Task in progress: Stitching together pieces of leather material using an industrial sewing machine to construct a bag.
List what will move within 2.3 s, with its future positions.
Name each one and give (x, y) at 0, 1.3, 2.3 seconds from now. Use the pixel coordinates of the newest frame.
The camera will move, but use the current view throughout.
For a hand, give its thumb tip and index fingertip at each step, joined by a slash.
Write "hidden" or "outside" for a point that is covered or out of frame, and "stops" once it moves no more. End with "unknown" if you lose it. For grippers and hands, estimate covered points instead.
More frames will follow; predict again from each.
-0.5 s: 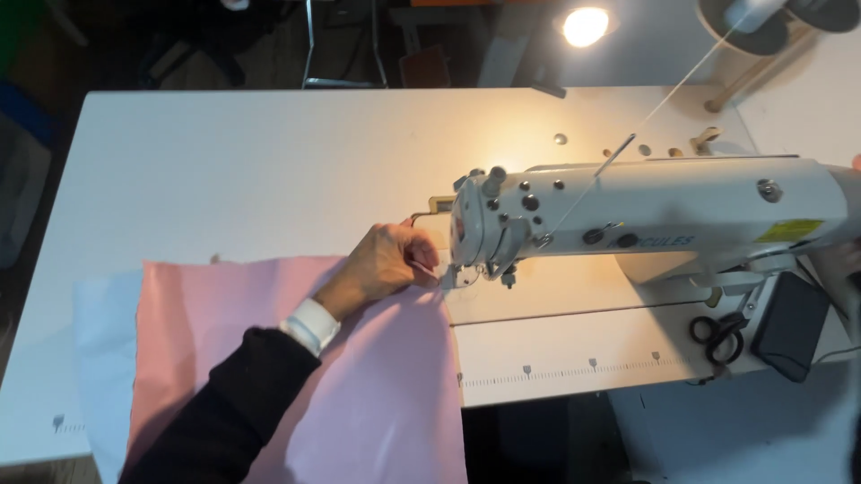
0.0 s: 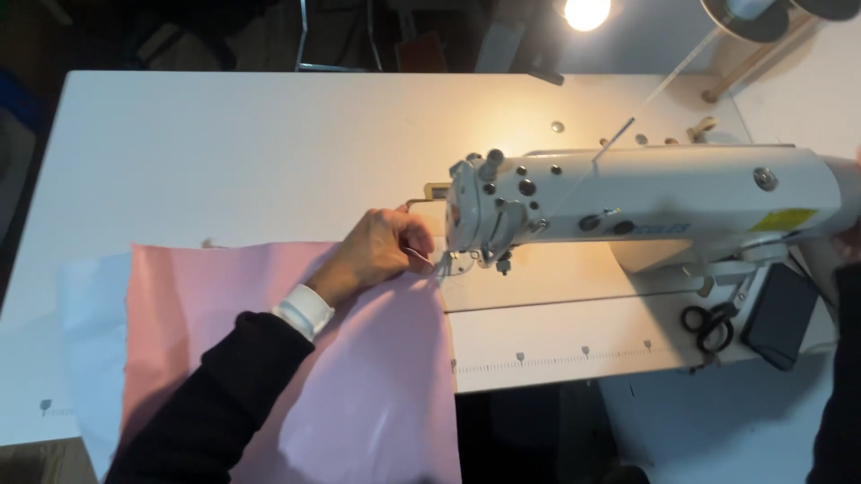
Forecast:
pink leather bag piece: (370, 387) (389, 379) (365, 377)
left hand: (422, 268)/(422, 258) (406, 246)/(418, 230) (323, 195)/(315, 175)
right hand: outside/(815, 174) (515, 451)/(516, 436) (495, 447)/(499, 434)

